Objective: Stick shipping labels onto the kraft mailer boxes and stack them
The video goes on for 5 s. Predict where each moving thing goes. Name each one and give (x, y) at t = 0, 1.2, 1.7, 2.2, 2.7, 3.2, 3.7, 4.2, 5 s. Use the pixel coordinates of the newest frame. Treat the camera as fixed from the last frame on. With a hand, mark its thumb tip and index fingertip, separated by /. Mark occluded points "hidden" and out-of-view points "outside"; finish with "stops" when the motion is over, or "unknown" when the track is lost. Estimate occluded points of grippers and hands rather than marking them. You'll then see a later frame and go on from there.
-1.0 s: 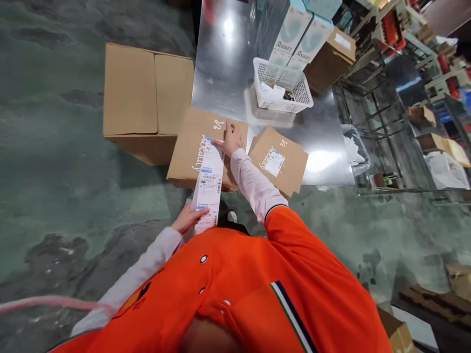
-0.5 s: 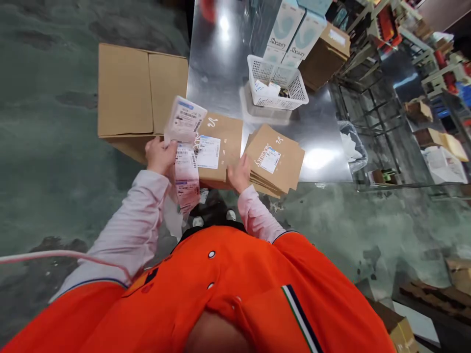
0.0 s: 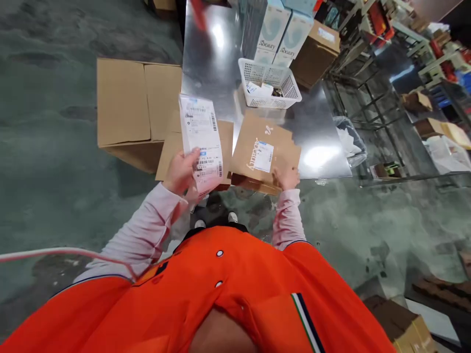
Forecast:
strip of shipping labels: (207, 162) (190, 200) (189, 190) (166, 185) (194, 150) (217, 170) (225, 184) (202, 178) (136, 206)
kraft mailer box with large logo: (261, 149) (259, 158) stops
kraft mailer box with small print: (174, 155) (174, 155) (174, 155) (174, 155) (230, 142) (271, 159) (273, 157) (282, 159) (282, 159)
kraft mailer box with small print: hidden hidden hidden hidden hidden (228, 145) (228, 145) (230, 146) (198, 156)
white shipping label: (199, 120) (186, 187) (190, 161) (193, 157) (226, 156) (267, 162) (272, 160) (281, 162) (281, 162)
right hand: (269, 164)/(278, 160) (184, 177)/(186, 173) (196, 148)/(199, 147) (189, 191)/(185, 181) (256, 163)/(261, 158) (223, 177)/(225, 174) (252, 180)/(250, 165) (241, 173)/(236, 163) (199, 193)/(199, 177)

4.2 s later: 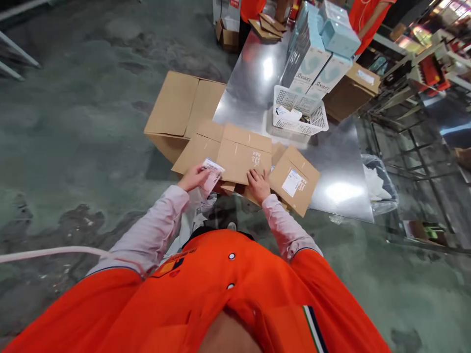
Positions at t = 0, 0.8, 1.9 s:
strip of shipping labels: (210, 177) (148, 185) (202, 190)
kraft mailer box with small print: (244, 155) (213, 156) (207, 154)
left hand: (210, 169)/(208, 169) (151, 174)/(147, 173) (203, 178)/(198, 184)
right hand: (249, 183)/(247, 173) (204, 190)/(209, 176) (203, 177)/(204, 177)

